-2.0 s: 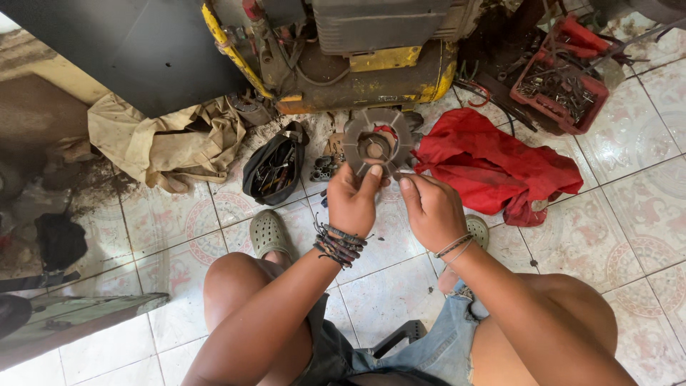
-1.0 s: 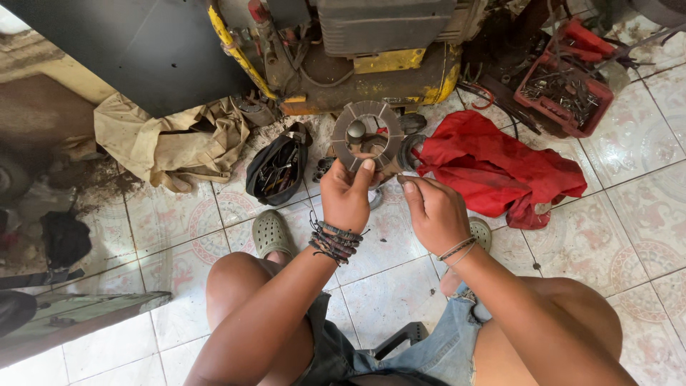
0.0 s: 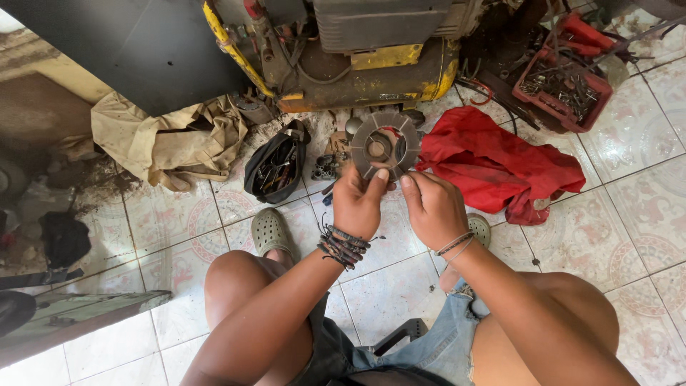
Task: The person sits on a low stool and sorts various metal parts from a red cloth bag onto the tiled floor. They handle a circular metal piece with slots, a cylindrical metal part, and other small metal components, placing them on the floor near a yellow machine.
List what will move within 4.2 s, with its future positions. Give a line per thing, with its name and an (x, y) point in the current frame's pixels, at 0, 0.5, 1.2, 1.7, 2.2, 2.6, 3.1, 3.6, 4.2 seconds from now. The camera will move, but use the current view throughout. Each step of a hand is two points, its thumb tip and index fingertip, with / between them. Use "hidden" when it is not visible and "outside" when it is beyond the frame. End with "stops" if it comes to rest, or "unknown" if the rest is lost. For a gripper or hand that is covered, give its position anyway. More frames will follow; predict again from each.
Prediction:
slotted metal ring disc: (385, 145) (364, 133) (391, 145) (380, 137) (371, 135) (377, 139) (383, 141) (375, 137) (383, 139)
left hand: (381, 170)/(384, 165) (367, 159)/(372, 153) (378, 163)/(383, 157) (374, 163)/(380, 158) (371, 162)/(376, 158) (376, 165)/(381, 161) stops
right hand: (407, 178)/(400, 178) (407, 180)/(399, 180) (423, 180)/(410, 179) (419, 179)/(404, 179) (413, 182)/(400, 182) (409, 180)/(399, 180) (407, 177)/(400, 181) stops

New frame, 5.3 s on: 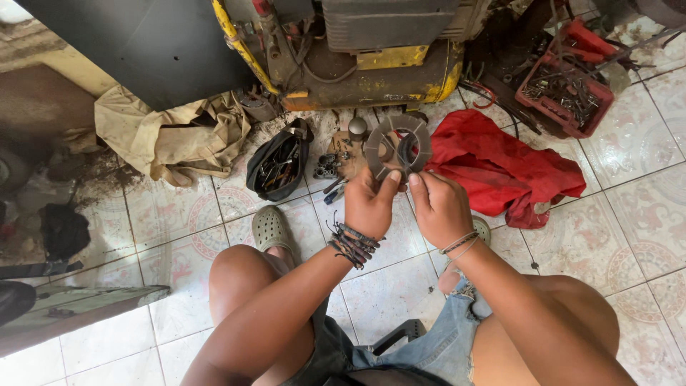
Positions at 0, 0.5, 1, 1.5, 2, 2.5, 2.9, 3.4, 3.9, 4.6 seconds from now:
slotted metal ring disc: (398, 148) (389, 137) (380, 132) (387, 137) (393, 140) (383, 133) (349, 110) (406, 144) (421, 159) (426, 163)
thin metal file: (403, 161) (401, 162) (402, 168) (401, 169) (399, 158) (401, 163) (412, 174) (414, 161) stops
left hand: (394, 170)/(398, 166) (386, 163)/(390, 159) (382, 160)/(386, 156) (384, 163)/(388, 159) (389, 163)/(393, 159) (381, 159)/(385, 154) (351, 139)/(356, 133) (389, 162)/(392, 160) (400, 172)/(400, 171) (397, 172)/(400, 170)
right hand: (412, 174)/(413, 190) (414, 175)/(411, 185) (415, 177)/(409, 186) (414, 176)/(411, 187) (414, 172)/(408, 181) (412, 175)/(407, 180) (421, 178)/(408, 179) (431, 174)/(416, 176) (431, 173)/(421, 181) (431, 173)/(423, 183)

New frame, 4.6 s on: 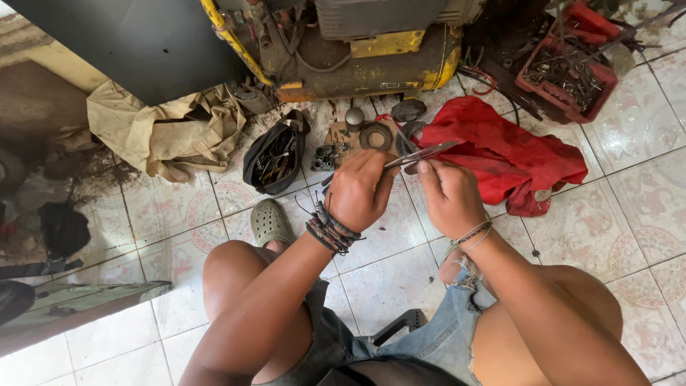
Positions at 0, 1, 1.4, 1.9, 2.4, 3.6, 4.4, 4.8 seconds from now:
slotted metal ring disc: (421, 154) (362, 116) (372, 124) (376, 123) (367, 120) (362, 121) (364, 124) (384, 136)
thin metal file: (409, 154) (401, 169) (390, 150) (385, 142) (388, 147) (383, 146) (391, 159) (394, 153)
left hand: (392, 163)/(395, 161) (363, 143)/(367, 137) (370, 149)/(375, 144) (374, 150)/(378, 145) (371, 147)/(376, 142) (364, 147)/(369, 142) (367, 148)/(371, 144) (381, 158)/(385, 154)
right hand: (427, 164)/(420, 175) (412, 171)/(403, 178) (407, 167)/(404, 168) (403, 163)/(400, 159) (406, 164)/(402, 162) (400, 164)/(398, 163) (400, 164)/(395, 167) (402, 162)/(401, 171)

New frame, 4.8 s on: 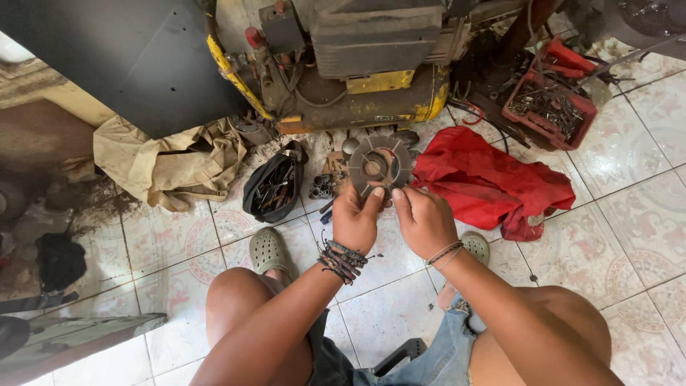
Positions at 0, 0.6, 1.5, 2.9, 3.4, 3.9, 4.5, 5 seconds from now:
slotted metal ring disc: (379, 166) (320, 133) (357, 148) (374, 152) (377, 159) (326, 128) (384, 160) (356, 146)
left hand: (377, 187)/(380, 183) (327, 160)/(332, 154) (358, 173)/(363, 168) (372, 176)/(376, 171) (375, 184)/(378, 179) (333, 157)/(337, 151) (370, 174)/(374, 168) (357, 171)/(362, 165)
right hand: (397, 191)/(396, 199) (406, 196)/(402, 202) (414, 189)/(399, 187) (401, 192)/(398, 194) (395, 190)/(395, 199) (403, 196)/(401, 202) (413, 189)/(402, 195) (399, 193)/(392, 200)

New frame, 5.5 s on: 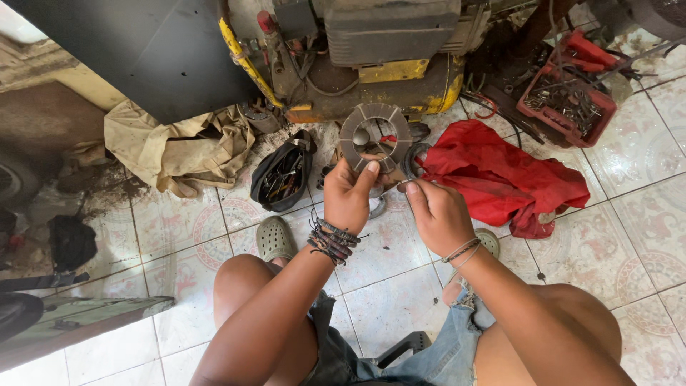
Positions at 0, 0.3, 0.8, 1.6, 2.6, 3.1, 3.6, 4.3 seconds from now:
slotted metal ring disc: (375, 138) (390, 154) (342, 122) (383, 142) (384, 150) (365, 139) (338, 124) (383, 142)
thin metal file: (399, 177) (399, 170) (407, 182) (408, 160) (391, 165) (390, 173) (397, 186) (405, 167)
left hand: (375, 165)/(379, 160) (386, 176)/(390, 172) (346, 150)/(351, 143) (375, 166)/(379, 160) (380, 174)/(385, 169) (368, 166)/(372, 160) (345, 152)/(349, 145) (370, 159)/(376, 153)

